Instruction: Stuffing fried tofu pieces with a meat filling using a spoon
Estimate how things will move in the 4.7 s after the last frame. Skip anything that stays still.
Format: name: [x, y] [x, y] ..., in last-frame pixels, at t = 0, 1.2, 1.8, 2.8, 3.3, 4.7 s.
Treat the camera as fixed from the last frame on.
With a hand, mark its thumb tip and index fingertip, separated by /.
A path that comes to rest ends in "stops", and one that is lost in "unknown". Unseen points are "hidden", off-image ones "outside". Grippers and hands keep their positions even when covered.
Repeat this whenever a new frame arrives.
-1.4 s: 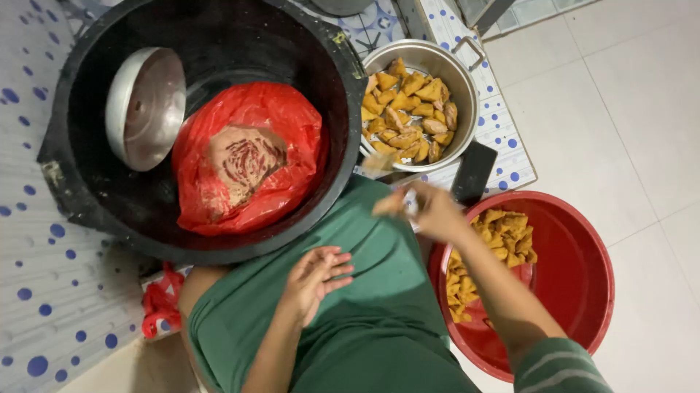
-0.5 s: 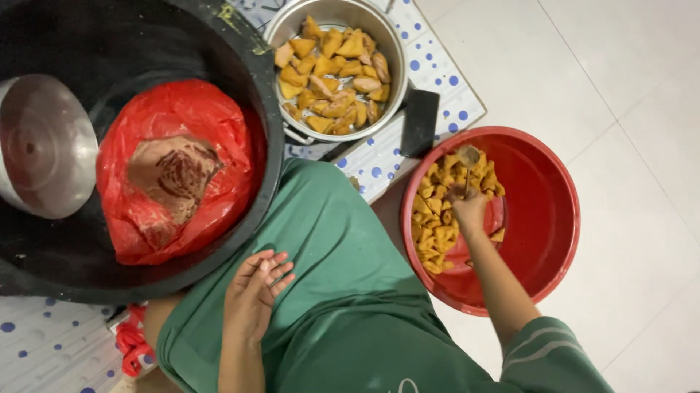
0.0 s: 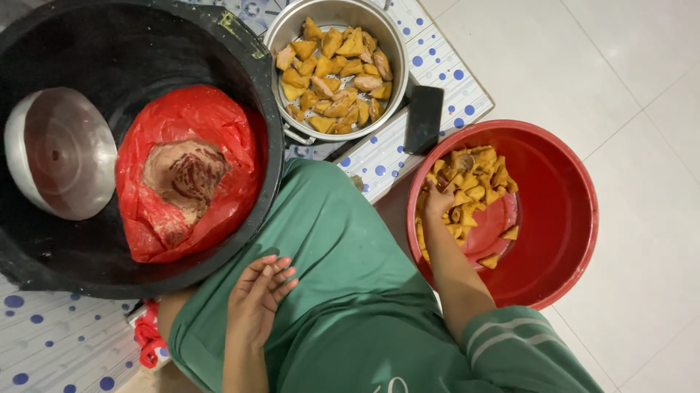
gold metal spoon: [456, 172] [344, 234] [317, 231] [212, 186] [182, 142] [205, 243]
fried tofu piece: hidden [325, 270] [309, 266] [233, 250] [206, 251] [196, 261]
left hand: [267, 267]/[275, 259] [327, 280]/[319, 258] [302, 273]/[296, 257] [230, 254]/[228, 253] [209, 256]/[201, 257] [190, 263]/[193, 264]
right hand: [429, 177]/[438, 178] [328, 278]/[332, 266] [311, 269]/[312, 260] [234, 197]/[228, 194] [217, 142]/[219, 137] [237, 247]/[212, 244]

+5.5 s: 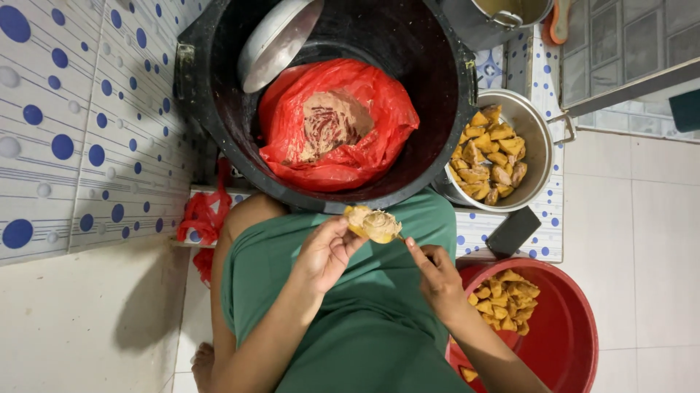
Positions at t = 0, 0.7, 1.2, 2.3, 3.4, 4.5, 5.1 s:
gold metal spoon: [395, 234] [396, 222] [390, 229] [401, 247] [431, 228] [525, 175] [549, 217]
fried tofu piece: [358, 221] [365, 217] [364, 221] [362, 216] [374, 247] [508, 197] hidden
left hand: [345, 219]/[348, 219] [357, 219]/[351, 215] [354, 221]/[354, 220] [357, 225]/[352, 219] [368, 244]/[366, 239] [395, 240]/[402, 243] [389, 239]/[395, 239]
right hand: [427, 259]/[410, 243] [413, 252]/[406, 229] [411, 256]/[403, 237] [431, 268]/[412, 253] [459, 264]/[441, 244] [507, 206]/[514, 196] [519, 229]/[525, 223]

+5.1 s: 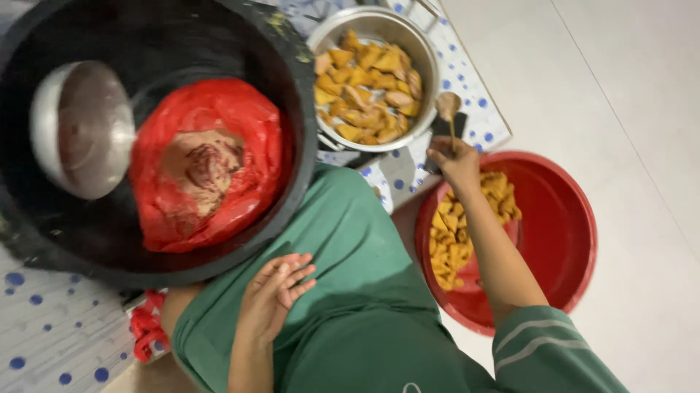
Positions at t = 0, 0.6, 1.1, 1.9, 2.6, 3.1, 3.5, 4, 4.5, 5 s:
gold metal spoon: [451, 121] [488, 231] [499, 239] [384, 270] [382, 263] [372, 261] [367, 263] [372, 266] [355, 280] [355, 286]
fried tofu piece: hidden hidden [476, 249] [353, 295] [364, 302] [361, 302] [355, 306] [342, 289] [350, 290] [336, 287]
left hand: [287, 267]/[297, 260] [309, 278]/[318, 269] [311, 284]/[321, 275] [341, 293]/[342, 283] [366, 311]/[358, 289] [355, 306]/[355, 286] [344, 304]/[348, 293] [336, 290]/[336, 283] [340, 286]/[341, 282] [323, 288]/[325, 285]
right hand: [430, 151]/[433, 141] [467, 246]/[475, 241] [474, 250]/[475, 247] [369, 307]/[365, 284] [368, 306]/[370, 293] [361, 305]/[361, 287] [362, 310]/[362, 291] [379, 285]/[361, 282] [374, 288]/[366, 271] [379, 293]/[366, 279]

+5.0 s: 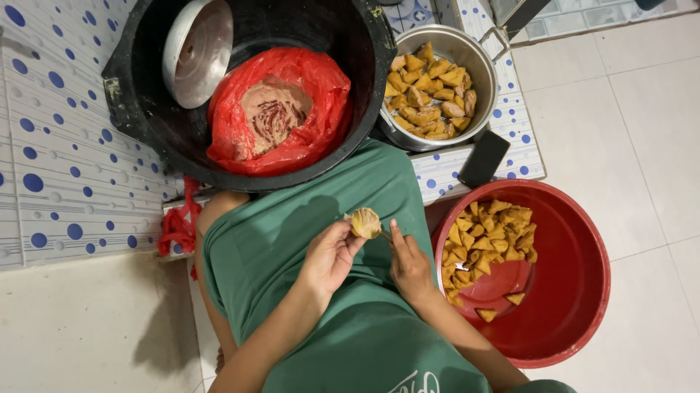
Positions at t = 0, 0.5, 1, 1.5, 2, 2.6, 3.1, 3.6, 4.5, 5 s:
gold metal spoon: [378, 229] [401, 217] [381, 234] [387, 241] [379, 223] [367, 210] [424, 120] [445, 72] [519, 230] [517, 211]
fried tofu piece: [362, 225] [335, 202] [350, 213] [346, 218] [352, 238] [369, 243] [417, 153] [468, 87] hidden hidden
left hand: [351, 222]/[353, 220] [321, 205]/[324, 200] [349, 225]/[340, 206] [343, 223]/[335, 210] [348, 232]/[347, 222] [361, 232]/[372, 228] [346, 204]/[352, 200] [333, 185]/[341, 185] [346, 201]/[352, 197] [344, 202]/[352, 198]
right hand: [397, 244]/[391, 224] [411, 240]/[407, 217] [406, 248]/[390, 242] [420, 253]/[401, 252] [411, 242]/[398, 235] [372, 253]/[368, 221] [419, 164]/[425, 143] [447, 102]/[451, 89] [489, 230]/[512, 231] [496, 215]/[525, 216]

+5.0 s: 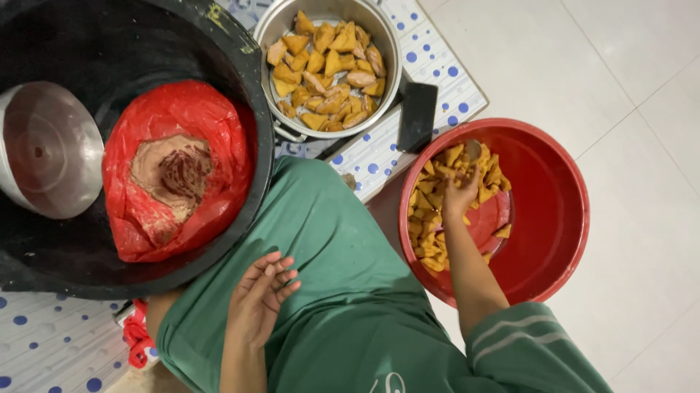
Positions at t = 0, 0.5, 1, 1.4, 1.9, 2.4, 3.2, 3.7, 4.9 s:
gold metal spoon: [469, 160] [388, 207] [349, 236] [345, 242] [323, 252] [303, 250] [272, 252] [259, 260] [177, 145]
fried tofu piece: [460, 178] [372, 242] [328, 269] [334, 282] [322, 282] [306, 284] [281, 274] [274, 286] [206, 259]
left hand: [270, 269]/[279, 255] [346, 263]/[338, 241] [334, 280]/[319, 252] [343, 299]/[335, 281] [320, 294]/[319, 274] [323, 301]/[302, 272] [281, 279]/[274, 265] [273, 281]/[268, 272] [211, 268]/[206, 270]
right hand: [450, 173]/[479, 162] [379, 230]/[379, 229] [332, 284]/[335, 257] [334, 290]/[337, 271] [331, 281]/[329, 276] [316, 278]/[319, 276] [285, 283]/[291, 278] [275, 290]/[276, 284] [195, 154]/[199, 155]

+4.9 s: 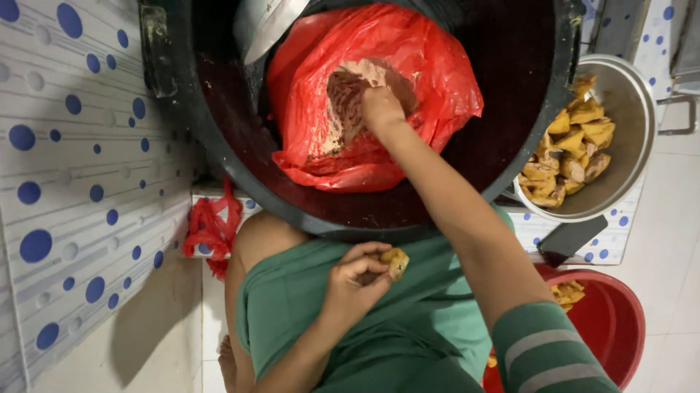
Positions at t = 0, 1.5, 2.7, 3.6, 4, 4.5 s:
gold metal spoon: [366, 79] [405, 150] [412, 170] [427, 306] [429, 299] [441, 309]
fried tofu piece: [395, 262] [384, 259] [362, 249] [405, 302] [414, 309] [404, 299]
left hand: [392, 273]/[390, 273] [382, 265]/[376, 261] [359, 254]/[357, 253] [400, 303]/[396, 307] [403, 311]/[401, 314] [387, 300]/[391, 300]
right hand: [376, 103]/[372, 103] [415, 168]/[403, 156] [457, 196]/[429, 178] [446, 334]/[440, 318] [454, 328]/[446, 312] [467, 338]/[460, 327]

